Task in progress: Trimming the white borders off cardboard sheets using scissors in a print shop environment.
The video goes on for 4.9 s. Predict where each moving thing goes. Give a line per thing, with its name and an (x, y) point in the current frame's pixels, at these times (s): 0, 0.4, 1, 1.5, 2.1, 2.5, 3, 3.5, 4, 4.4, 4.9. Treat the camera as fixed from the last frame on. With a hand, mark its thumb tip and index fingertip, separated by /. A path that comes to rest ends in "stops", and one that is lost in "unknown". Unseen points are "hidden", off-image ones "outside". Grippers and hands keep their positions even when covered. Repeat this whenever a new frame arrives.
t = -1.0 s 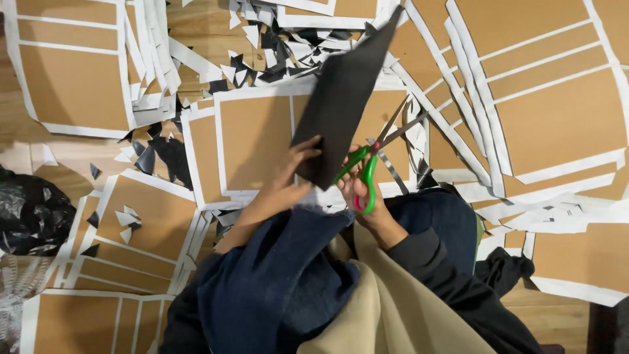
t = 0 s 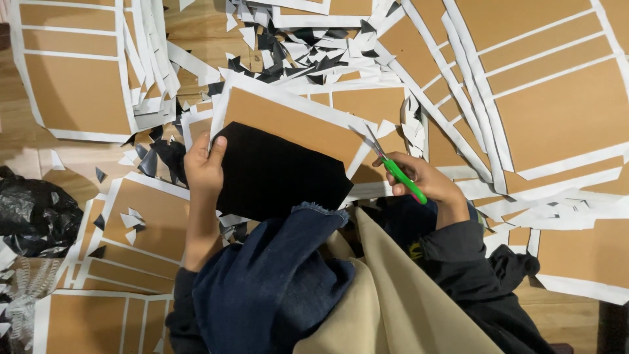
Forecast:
green-handled scissors: (390, 165) (387, 166) (386, 164) (380, 162) (400, 134) (392, 156) (366, 155) (369, 157) (370, 154) (378, 145) (397, 141)
black-backed cardboard sheet with white borders: (285, 152) (285, 153) (288, 154) (296, 156) (317, 151) (337, 98) (244, 96) (257, 105) (258, 108) (277, 113) (328, 130)
left hand: (218, 137)/(224, 138) (217, 138)/(224, 138) (217, 142)/(224, 138) (223, 142)/(229, 137) (233, 127)/(242, 114) (303, 159)/(307, 156) (209, 158)/(208, 134) (213, 165)/(213, 135) (216, 169)/(218, 138) (235, 169)/(243, 144) (297, 195)/(292, 198)
right hand: (388, 195)/(377, 164) (385, 197)/(372, 170) (379, 189)/(376, 172) (373, 189)/(366, 165) (365, 147)/(380, 134) (369, 148)/(370, 149) (359, 181)/(350, 159) (365, 187)/(354, 160) (359, 184)/(358, 164) (360, 159)/(364, 161) (363, 157)/(383, 143)

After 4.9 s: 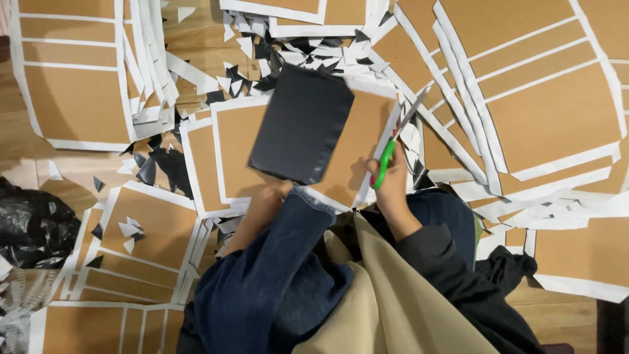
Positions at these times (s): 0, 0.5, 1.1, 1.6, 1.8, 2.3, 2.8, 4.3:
green-handled scissors: (392, 143) (601, 141) (460, 140) (399, 143) (404, 142) (383, 147) (384, 147) (398, 173)
black-backed cardboard sheet with white borders: (324, 133) (505, 76) (529, 55) stops
black-backed cardboard sheet with white borders: (241, 148) (241, 148) (241, 148) (241, 148) (241, 148) (304, 144) (307, 147) (287, 155)
left hand: (295, 198)/(289, 201) (239, 168)/(242, 170) (223, 181)/(203, 184) (227, 183)/(215, 184) (234, 181)/(219, 183) (243, 171)/(258, 163) (279, 164)/(258, 165) (229, 149)/(232, 151)
right hand: (359, 159)/(379, 144) (571, 128)/(619, 121) (440, 136)/(457, 126) (382, 153)/(407, 138) (383, 153)/(408, 140) (366, 154)/(381, 147) (367, 154)/(376, 147) (395, 201)/(385, 183)

